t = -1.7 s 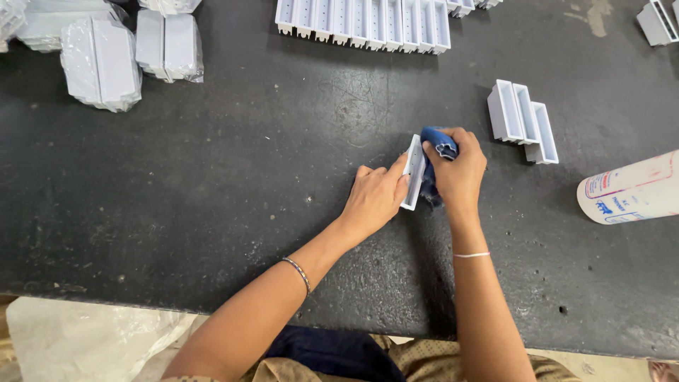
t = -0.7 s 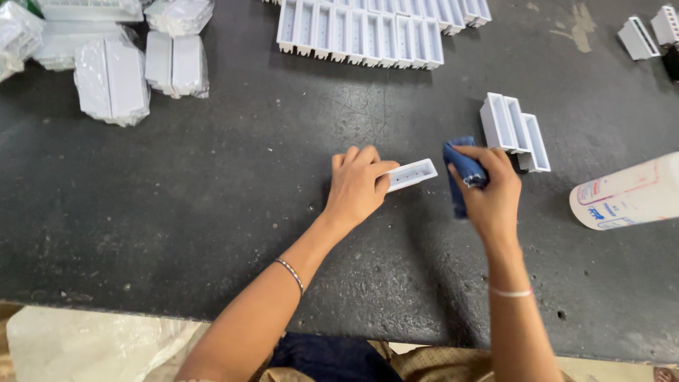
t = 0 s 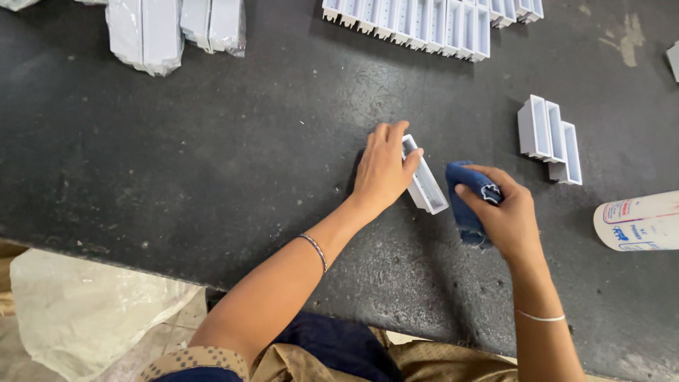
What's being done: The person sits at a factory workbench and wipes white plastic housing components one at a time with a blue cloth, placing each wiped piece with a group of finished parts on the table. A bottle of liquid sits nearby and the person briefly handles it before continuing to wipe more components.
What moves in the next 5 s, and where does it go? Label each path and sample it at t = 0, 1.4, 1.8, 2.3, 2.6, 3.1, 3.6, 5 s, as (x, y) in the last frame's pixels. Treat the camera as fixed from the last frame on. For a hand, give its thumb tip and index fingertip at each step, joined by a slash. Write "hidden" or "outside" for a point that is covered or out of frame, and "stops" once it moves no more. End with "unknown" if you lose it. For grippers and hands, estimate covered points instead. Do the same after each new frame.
blue cloth: (470, 199) (447, 189) (452, 203) (466, 227) (489, 254) (507, 252) (497, 272) (433, 204)
left hand: (418, 153)/(405, 126) (420, 152)/(422, 139) (420, 153)/(422, 136) (419, 153)/(421, 138) (420, 145)/(418, 130) (420, 130)/(417, 120) (479, 243)/(480, 211) (415, 146)/(417, 142)
right hand: (456, 190)/(460, 171) (436, 183)/(448, 168) (439, 196)/(451, 180) (450, 215)/(460, 207) (474, 236)/(483, 232) (519, 229)/(505, 230) (543, 250)/(510, 249) (434, 199)/(431, 178)

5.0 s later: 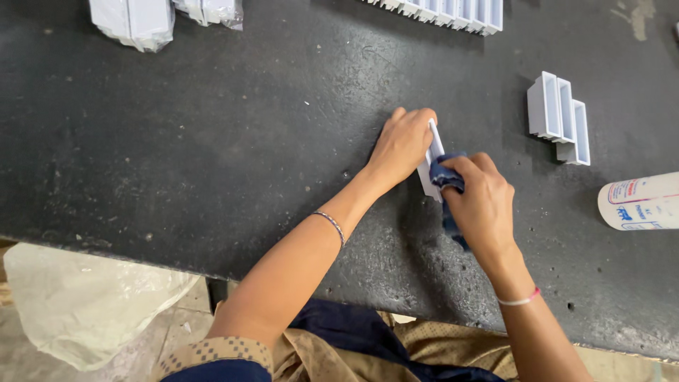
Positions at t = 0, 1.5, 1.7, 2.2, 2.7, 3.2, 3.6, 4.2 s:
blue cloth: (448, 189) (495, 239) (474, 225) (458, 229) (438, 226) (425, 217) stops
white plastic housing: (431, 159) (436, 174) (437, 177) (435, 161) (424, 161) stops
left hand: (428, 129)/(430, 125) (432, 182)/(442, 127) (425, 180)/(445, 129) (443, 131)/(445, 126) (434, 121)/(439, 121) (435, 121)/(440, 124) (430, 119)/(438, 124) (430, 118)/(439, 123)
right hand: (449, 184)/(446, 163) (504, 217)/(499, 207) (482, 203)/(481, 193) (468, 205)/(458, 199) (437, 205)/(446, 195) (423, 188)/(435, 194) stops

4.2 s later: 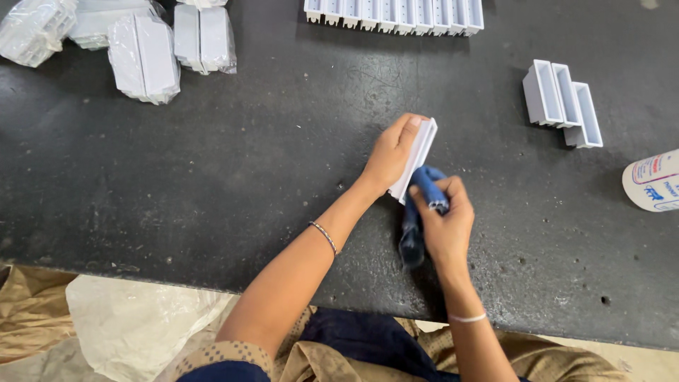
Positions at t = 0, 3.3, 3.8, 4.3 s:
blue cloth: (420, 210) (610, 184) (454, 199) (421, 192)
left hand: (413, 119)/(426, 123) (408, 111)/(410, 116) stops
right hand: (418, 185)/(433, 193) (607, 163)/(605, 143) (462, 178)/(445, 167) (419, 173)/(430, 164)

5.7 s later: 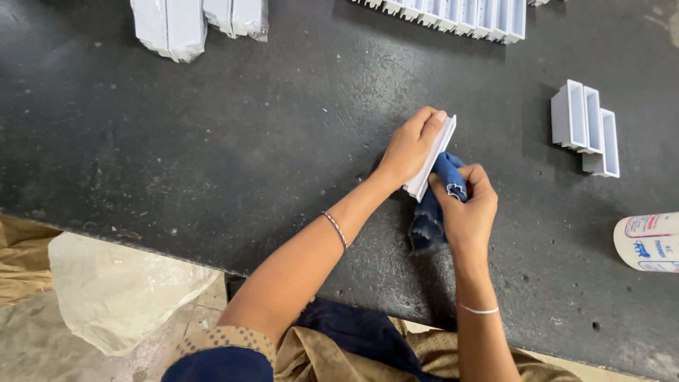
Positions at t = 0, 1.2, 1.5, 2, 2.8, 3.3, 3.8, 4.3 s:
blue cloth: (438, 199) (452, 185) (450, 190) (427, 204) (518, 167) (515, 173) (512, 176) (510, 175)
white plastic housing: (431, 158) (448, 147) (447, 143) (424, 160) (423, 153) (414, 141) stops
left hand: (441, 116)/(443, 120) (455, 108)/(453, 113) (453, 105)/(453, 104) (432, 116)/(438, 127) (435, 110)/(450, 126) (424, 102)/(449, 116) (418, 99)/(443, 113) (418, 99)/(435, 115)
right hand: (434, 183)/(448, 191) (446, 171)/(461, 183) (443, 173)/(460, 174) (424, 184)/(442, 191) (529, 143)/(538, 136) (529, 151)/(536, 143) (526, 151)/(532, 145) (523, 151)/(530, 147)

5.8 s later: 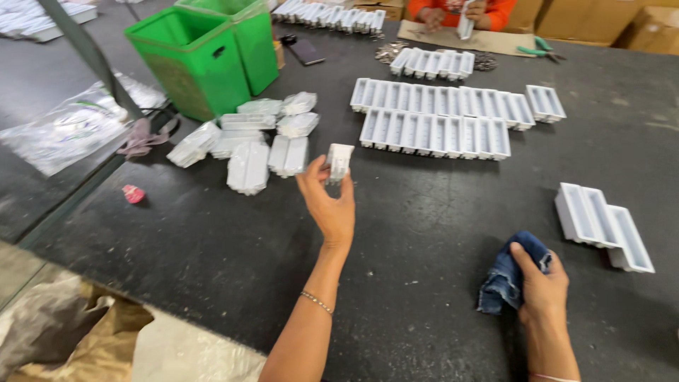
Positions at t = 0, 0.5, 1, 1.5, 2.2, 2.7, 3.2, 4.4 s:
blue cloth: (509, 272) (508, 273) (507, 274) (507, 273) (507, 272) (508, 273) (509, 269) (481, 256)
white plastic housing: (338, 163) (340, 165) (343, 164) (341, 165) (344, 164) (357, 162) (368, 70) hidden
left hand: (347, 173)/(322, 157) (346, 175)/(325, 158) (349, 175)/(328, 157) (348, 175)/(326, 157) (349, 175)/(329, 157) (358, 174)/(347, 156) (373, 64)/(350, 63) (562, 206)/(585, 181)
right hand: (515, 247)/(522, 241) (513, 247)/(519, 241) (513, 247)/(518, 241) (512, 247)/(517, 243) (512, 246)/(517, 243) (513, 247)/(518, 244) (514, 244)/(519, 245) (491, 233)/(502, 237)

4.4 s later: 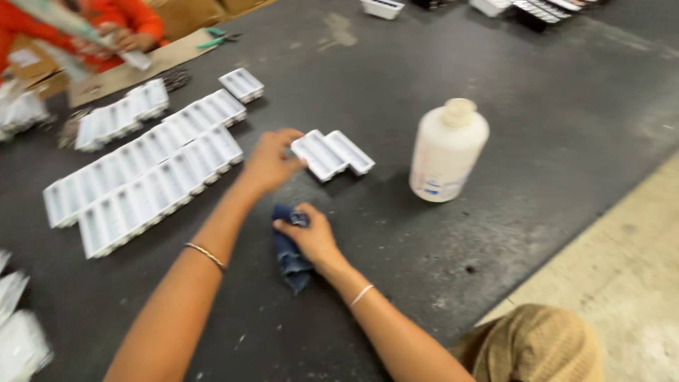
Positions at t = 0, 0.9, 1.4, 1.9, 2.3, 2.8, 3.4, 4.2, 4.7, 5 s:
blue cloth: (291, 246) hidden hidden (329, 298) (324, 241) (307, 249) (293, 254) stops
white plastic housing: (310, 160) (310, 160) (317, 149) (263, 200) (212, 291) (200, 296) (145, 299) (125, 314) stops
white plastic housing: (326, 152) (323, 147) (324, 149) (270, 203) (240, 268) (231, 276) (227, 276) (181, 278) (158, 288) (158, 288)
white plastic housing: (349, 153) (346, 151) (343, 158) (284, 209) (259, 259) (253, 262) (245, 267) stops
left hand: (303, 162)/(299, 134) (359, 181)/(344, 166) (336, 187)/(330, 176) (266, 244)/(267, 230) (270, 297)/(262, 284) (243, 314)/(215, 298) (189, 313)/(160, 289) (200, 308)/(186, 312) (203, 308)/(184, 291) (260, 302)/(252, 280)

